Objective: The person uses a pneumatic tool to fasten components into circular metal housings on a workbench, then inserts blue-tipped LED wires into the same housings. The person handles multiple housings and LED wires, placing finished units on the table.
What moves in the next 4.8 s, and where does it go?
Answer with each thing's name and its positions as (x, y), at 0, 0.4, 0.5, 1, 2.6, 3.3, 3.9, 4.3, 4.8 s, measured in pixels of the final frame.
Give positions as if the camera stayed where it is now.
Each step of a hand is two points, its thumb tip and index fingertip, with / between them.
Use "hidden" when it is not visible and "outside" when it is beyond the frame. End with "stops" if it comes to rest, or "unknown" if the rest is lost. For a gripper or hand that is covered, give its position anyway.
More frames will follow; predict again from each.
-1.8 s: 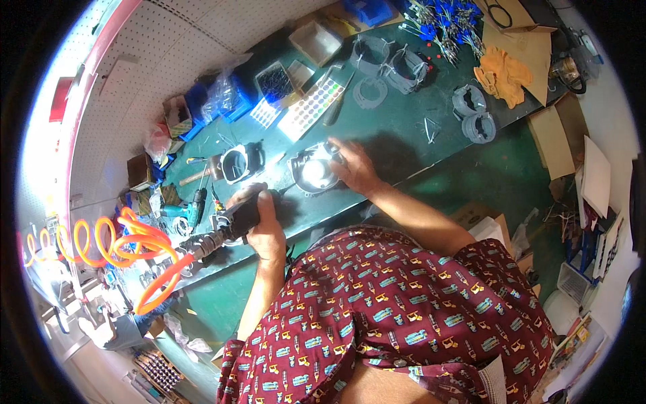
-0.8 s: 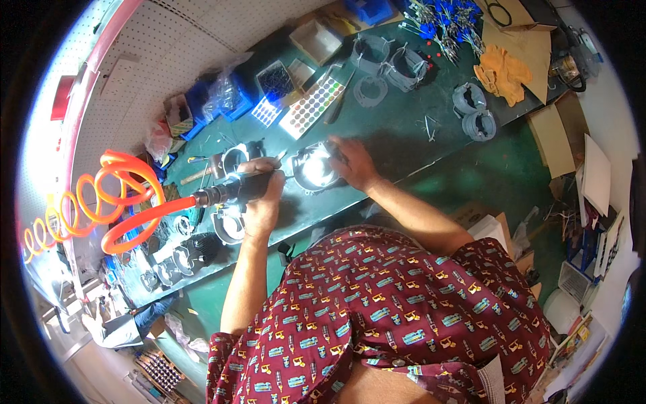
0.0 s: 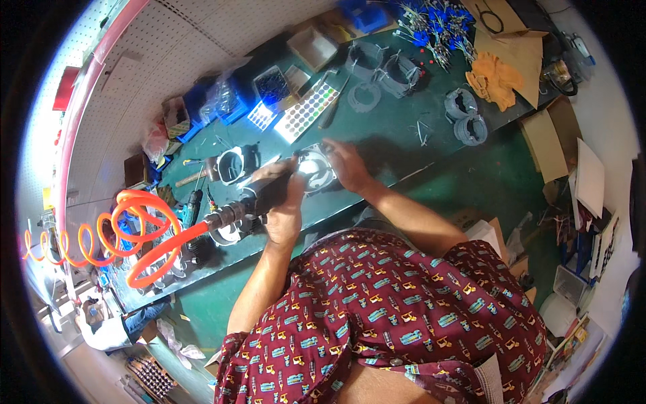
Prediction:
black pneumatic screwdriver with orange coiled hose: (260, 197) (263, 198) (265, 198) (307, 157) (291, 97) (344, 131) (327, 70) (343, 63) (349, 73)
bunch of blue-tipped LED wires: (421, 37) (421, 37) (421, 37) (421, 37) (421, 37) (421, 37) (426, 39) (428, 37) (456, 14)
left hand: (294, 178)/(280, 167) (303, 178)/(286, 168) (305, 179)/(292, 169) (333, 164)/(329, 148) (318, 76)/(313, 72) (373, 122)/(365, 129) (353, 61)/(348, 66) (354, 53)/(353, 57) (372, 68)/(368, 65)
right hand: (330, 156)/(327, 141) (329, 156)/(326, 141) (329, 157)/(326, 141) (322, 157)/(318, 141) (374, 133)/(374, 127) (433, 71)/(440, 60) (430, 70)/(436, 67) (428, 64)/(429, 66) (452, 52)/(450, 53)

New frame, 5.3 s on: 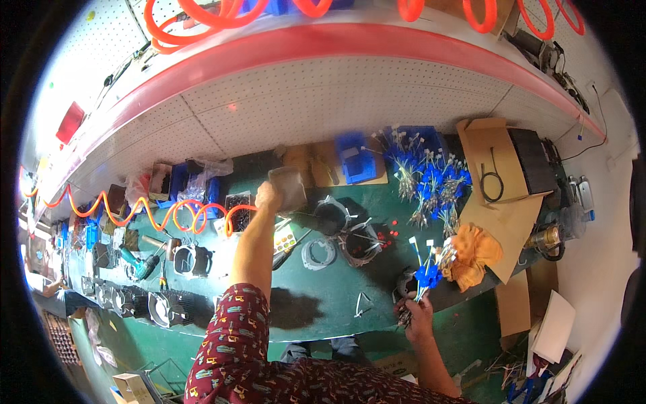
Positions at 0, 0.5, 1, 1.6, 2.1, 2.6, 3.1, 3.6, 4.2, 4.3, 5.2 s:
bunch of blue-tipped LED wires: (428, 277) (385, 264) (232, 309) (134, 347) (108, 324) (107, 319) (104, 325) (101, 321) (86, 313) (83, 308) (73, 280)
small open cardboard box: (288, 189) (247, 191) (210, 369) (225, 403) outside (182, 390) (149, 360) (122, 328) hidden hidden hidden
left hand: (283, 186)/(272, 184) (245, 210)/(249, 203) (217, 376)/(216, 375) outside outside (187, 395)/(190, 396) (154, 366)/(156, 367) (122, 323)/(126, 326) (152, 364)/(154, 365) (148, 367)/(150, 367) (82, 277)/(83, 274)
right hand: (408, 302)/(411, 295) (382, 283)/(381, 278) (254, 315)/(253, 311) (155, 356)/(157, 353) (124, 332)/(125, 332) (121, 324)/(123, 323) (112, 331)/(116, 329) (110, 331)/(112, 331) (100, 325)/(104, 327) (97, 318)/(102, 322) (85, 294)/(90, 296)

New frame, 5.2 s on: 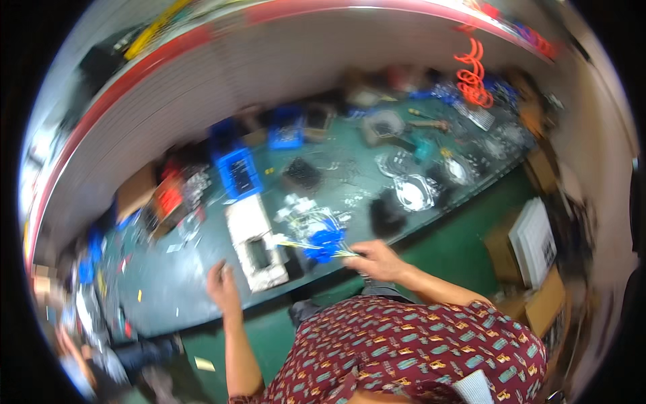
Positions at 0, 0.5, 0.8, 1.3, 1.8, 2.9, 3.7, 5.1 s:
bunch of blue-tipped LED wires: (323, 243) (324, 237) (368, 230) (401, 220) (378, 231) (267, 249) (248, 228) (241, 226)
black-handled scissors: (150, 228) (150, 228) (150, 228) (150, 228) (150, 228) (172, 235) (236, 261) (195, 257)
left hand: (233, 267)/(229, 261) (323, 255)/(320, 231) (379, 247)/(371, 225) (417, 230)/(403, 212) (359, 244)/(349, 223) (167, 238)/(167, 235) (227, 274)/(229, 257) (203, 271)/(197, 265)
right hand: (349, 263)/(353, 263) (333, 270)/(340, 265) (373, 262)/(371, 260) (406, 251)/(404, 248) (374, 259)/(373, 255) (267, 290)/(270, 278) (245, 274)/(246, 267) (242, 261)/(245, 257)

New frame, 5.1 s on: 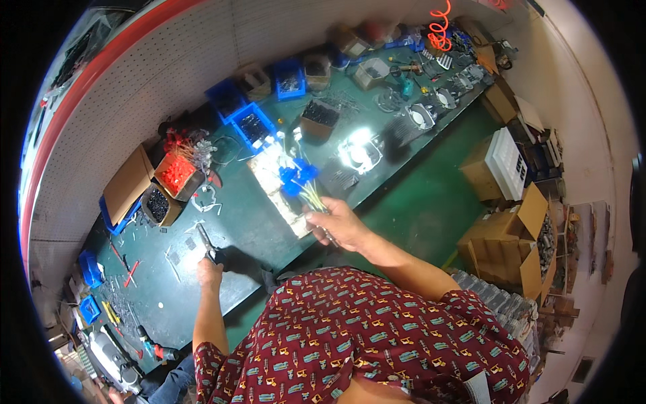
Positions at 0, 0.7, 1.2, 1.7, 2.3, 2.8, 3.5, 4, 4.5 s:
bunch of blue-tipped LED wires: (298, 178) (321, 171) (373, 129) (381, 128) (378, 131) stops
black-handled scissors: (209, 247) (227, 229) stops
single blue-tipped LED wire: hidden hidden (342, 159) (299, 176) (305, 173) (309, 169) (300, 182) (313, 170) (300, 176)
left hand: (224, 260)/(214, 256) (322, 207)/(328, 195) (340, 170)/(348, 161) (304, 175)/(299, 174) (313, 171)/(310, 172) (321, 167)/(316, 167) stops
right hand: (309, 216)/(306, 212) (333, 206)/(333, 214) (380, 163)/(376, 165) (373, 158)/(379, 156) stops

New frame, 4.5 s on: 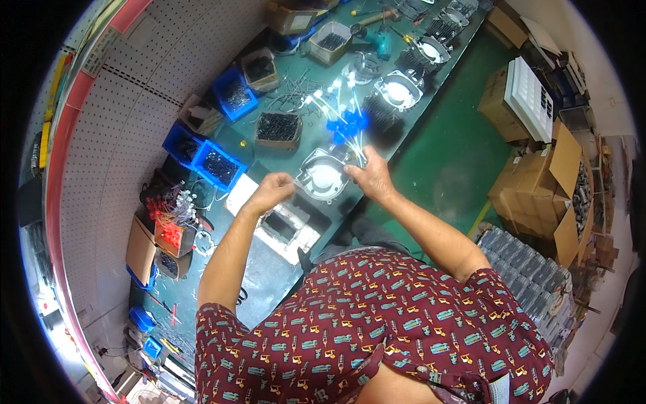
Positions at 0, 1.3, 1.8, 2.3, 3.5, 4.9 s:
bunch of blue-tipped LED wires: (347, 126) (348, 123) (344, 123) (343, 123) (337, 124) (364, 114)
single blue-tipped LED wire: (276, 204) (283, 196) (281, 205) (281, 204) (290, 224) hidden
left hand: (295, 187)/(293, 190) (297, 192)/(295, 188) (299, 194)/(295, 194) (300, 193)/(296, 194) (295, 191)/(298, 195) (278, 181)/(276, 174)
right hand: (347, 168)/(357, 158) (347, 164)/(358, 154) (346, 164)/(357, 152) (346, 163)/(357, 152) (343, 163)/(354, 153) (364, 151)/(364, 150)

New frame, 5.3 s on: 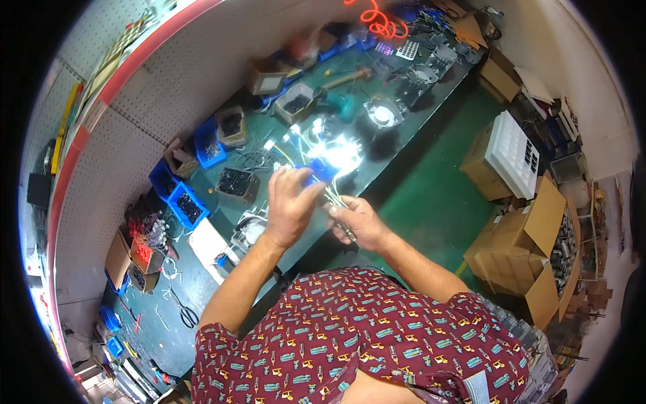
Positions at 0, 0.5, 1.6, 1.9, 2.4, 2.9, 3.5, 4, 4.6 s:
bunch of blue-tipped LED wires: (319, 172) (382, 135) (369, 136) (367, 136) (366, 137) stops
single blue-tipped LED wire: hidden (323, 181) (289, 177) (282, 192) (284, 177) (286, 191) (277, 166) (284, 190) (289, 179)
left hand: (312, 195)/(320, 184) (331, 183)/(339, 176) (293, 176)/(288, 178) (300, 180)/(297, 186) (307, 175)/(301, 176) (305, 172)/(307, 179) (305, 173)/(300, 171) (309, 175)/(306, 179) (307, 180)/(302, 177)
right hand: (333, 206)/(327, 209) (367, 169)/(360, 164) (356, 167)/(362, 163) stops

